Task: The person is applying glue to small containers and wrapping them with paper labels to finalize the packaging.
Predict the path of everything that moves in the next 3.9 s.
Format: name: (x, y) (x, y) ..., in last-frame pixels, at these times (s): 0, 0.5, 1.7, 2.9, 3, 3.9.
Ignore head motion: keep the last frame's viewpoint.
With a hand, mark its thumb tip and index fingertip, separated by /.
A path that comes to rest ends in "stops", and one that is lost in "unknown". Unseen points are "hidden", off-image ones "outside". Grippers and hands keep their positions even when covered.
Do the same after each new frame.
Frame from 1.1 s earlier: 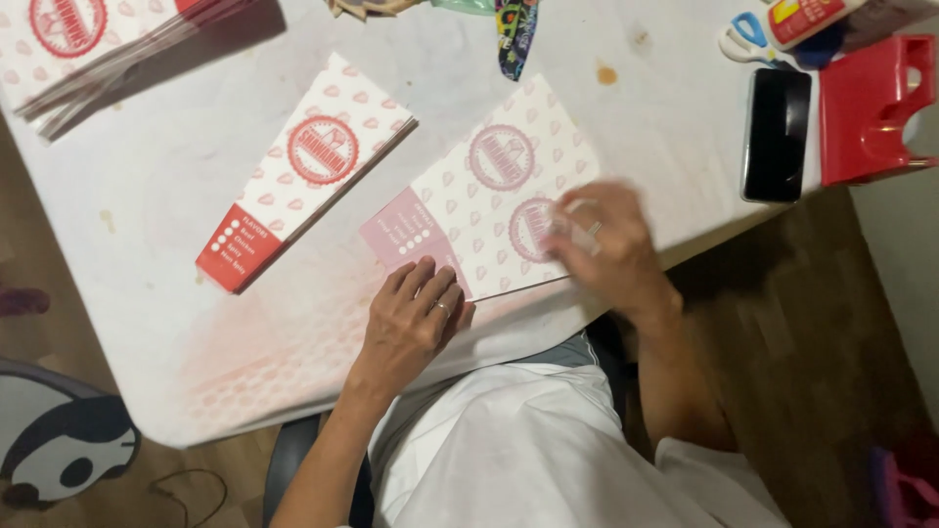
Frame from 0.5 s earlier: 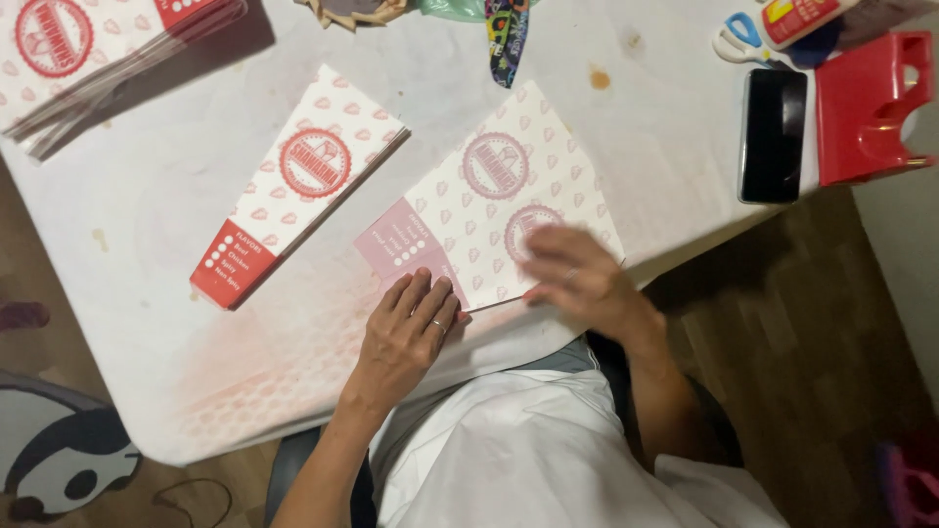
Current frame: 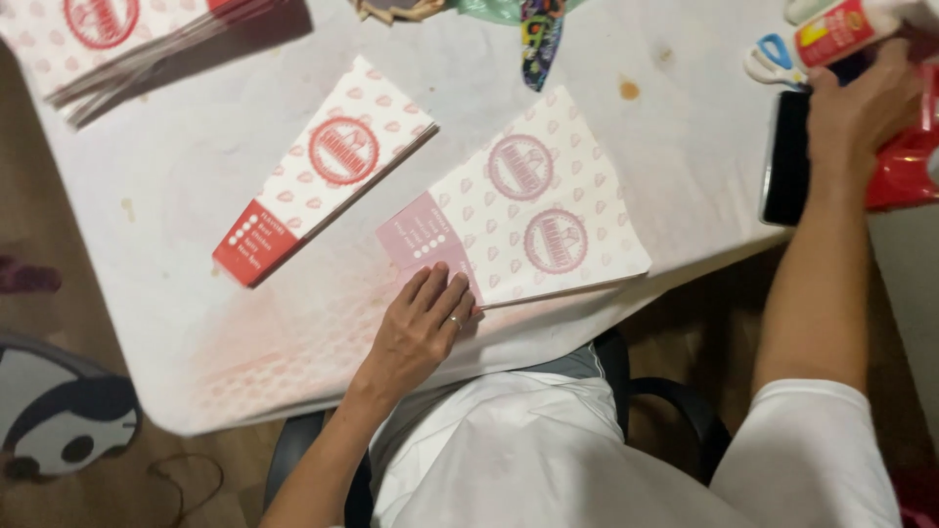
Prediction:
small jar with blue lid: (848, 67) hidden (664, 188) stops
left hand: (482, 304)/(466, 294) (473, 301)/(459, 293) (474, 295)/(470, 287) (464, 295)/(464, 288) stops

